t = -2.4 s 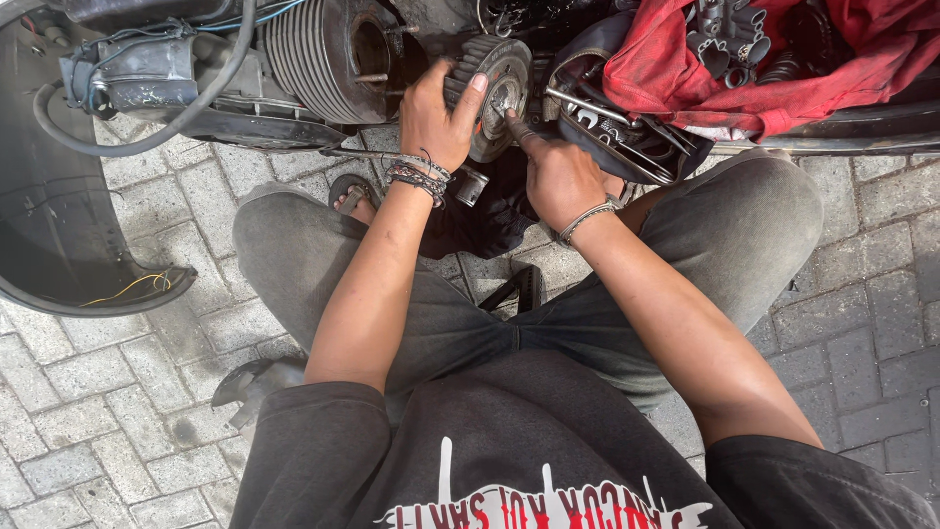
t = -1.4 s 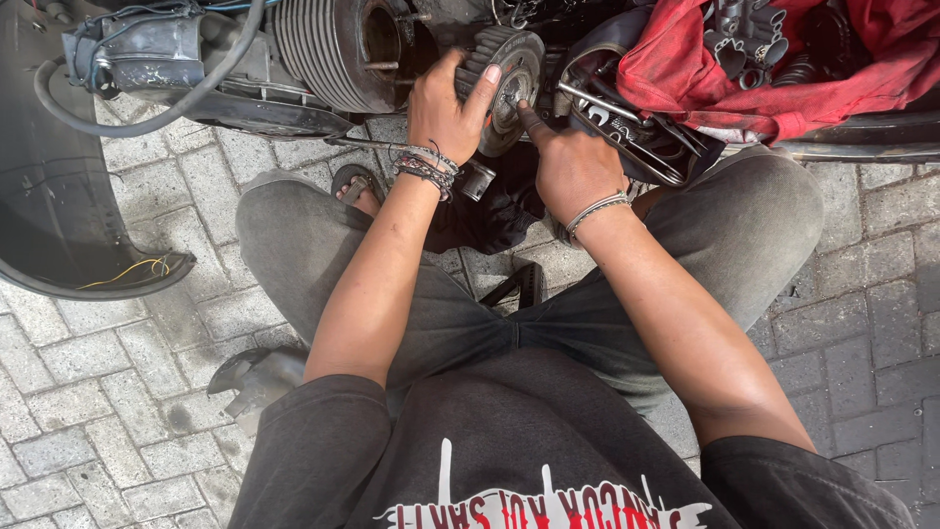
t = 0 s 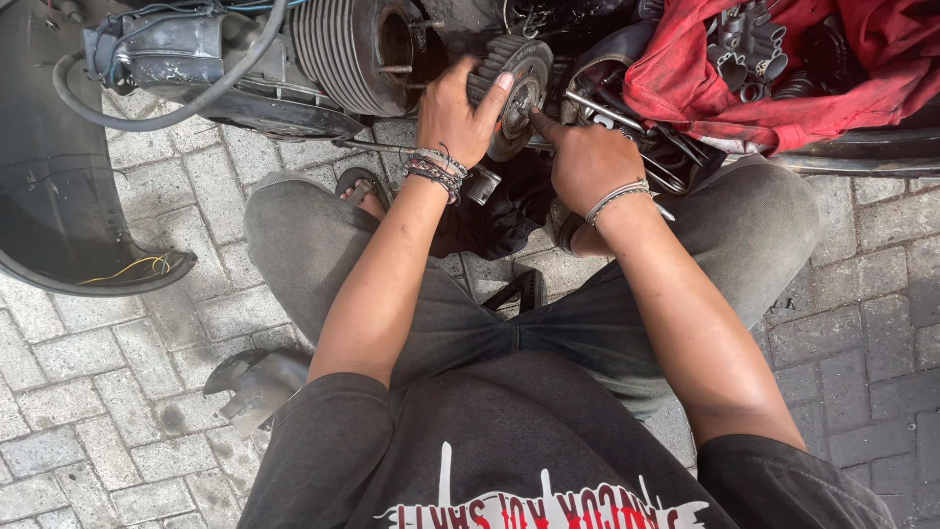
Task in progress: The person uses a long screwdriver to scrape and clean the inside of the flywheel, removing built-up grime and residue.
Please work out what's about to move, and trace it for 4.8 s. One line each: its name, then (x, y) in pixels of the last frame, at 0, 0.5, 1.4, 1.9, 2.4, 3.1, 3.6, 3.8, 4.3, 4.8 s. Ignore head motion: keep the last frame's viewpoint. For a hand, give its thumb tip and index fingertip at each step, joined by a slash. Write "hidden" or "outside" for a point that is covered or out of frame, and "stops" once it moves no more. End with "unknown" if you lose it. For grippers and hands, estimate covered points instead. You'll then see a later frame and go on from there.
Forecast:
left hand: (509, 74)/(488, 77) (509, 75)/(490, 82) (507, 73)/(485, 72) (504, 71)/(478, 61) stops
right hand: (570, 155)/(531, 112) (571, 148)/(532, 112) (562, 147)/(526, 107) (561, 147)/(525, 107) (553, 141)/(523, 109) (553, 146)/(525, 111) (552, 147)/(522, 105) (558, 153)/(529, 120) (552, 144)/(526, 117) (548, 141)/(524, 113)

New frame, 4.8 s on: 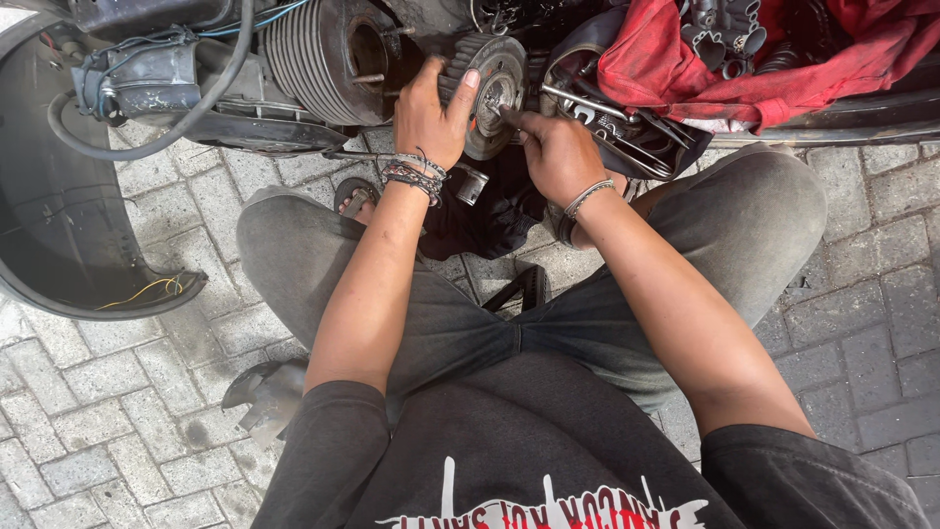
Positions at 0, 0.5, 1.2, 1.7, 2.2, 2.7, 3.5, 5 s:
left hand: (475, 73)/(449, 64) (474, 71)/(449, 62) (473, 72)/(446, 61) (473, 72)/(447, 64) (473, 70)/(450, 71) (472, 70)/(449, 68) (473, 71)/(452, 70) (496, 80)/(470, 97)

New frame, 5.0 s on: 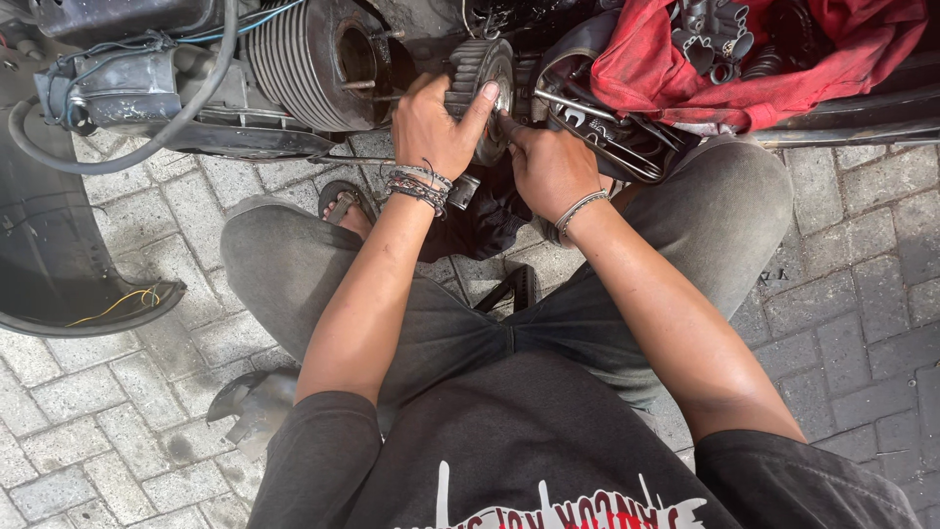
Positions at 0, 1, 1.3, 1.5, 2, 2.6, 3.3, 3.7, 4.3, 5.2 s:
long metal screwdriver: (549, 168) (537, 169) (542, 177) (534, 168) stops

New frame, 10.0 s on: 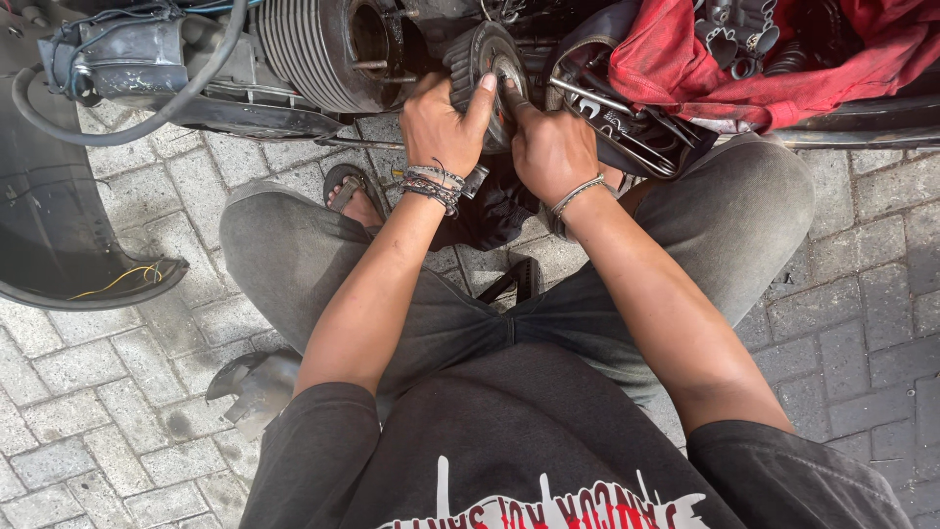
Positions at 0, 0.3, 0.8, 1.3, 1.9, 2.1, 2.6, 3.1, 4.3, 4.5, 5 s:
left hand: (490, 78)/(477, 87) (490, 75)/(474, 87) (486, 77)/(476, 88) (484, 76)/(472, 87) (489, 76)/(473, 88) (484, 77)/(474, 89) (478, 75)/(467, 94) (476, 73)/(465, 98) (473, 74)/(462, 100) (477, 77)/(462, 101) (469, 73)/(452, 113)
right hand: (526, 135)/(509, 86) (530, 137)/(513, 100) (529, 137)/(511, 95) (530, 128)/(522, 92) (525, 128)/(516, 109) (521, 124)/(513, 95) (519, 120)/(509, 90) (518, 115)/(508, 88) (524, 119)/(513, 91) (519, 115)/(512, 83) (522, 114)/(509, 84)

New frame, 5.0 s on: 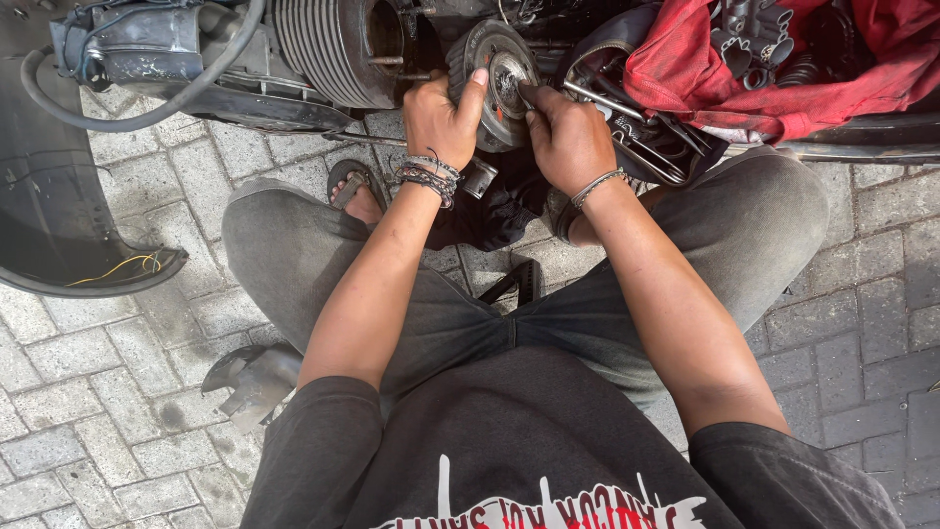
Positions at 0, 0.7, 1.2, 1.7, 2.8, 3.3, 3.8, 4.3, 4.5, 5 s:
round finned metal flywheel: (493, 82) (492, 85) (491, 86) (492, 87) (510, 89) (508, 75) (507, 78) (511, 75) stops
long metal screwdriver: (560, 151) (559, 146) (561, 146) (573, 143) (574, 173) (576, 153) (585, 157) (584, 149) (579, 144) (573, 146)
left hand: (484, 72)/(464, 112) (478, 76)/(466, 115) (479, 77)/(463, 117) (482, 83)/(440, 71) (517, 78)/(480, 74) (512, 39)/(470, 40) (505, 44)/(463, 32) (511, 34)/(496, 41) stops
right hand: (533, 115)/(522, 86) (528, 108)/(518, 78) (529, 110)/(520, 79) (545, 121)/(533, 74) (551, 137)/(530, 101) (553, 115)/(527, 86) (562, 120)/(530, 84) (560, 112)/(532, 86) (555, 116)/(531, 80) (552, 123)/(535, 80)

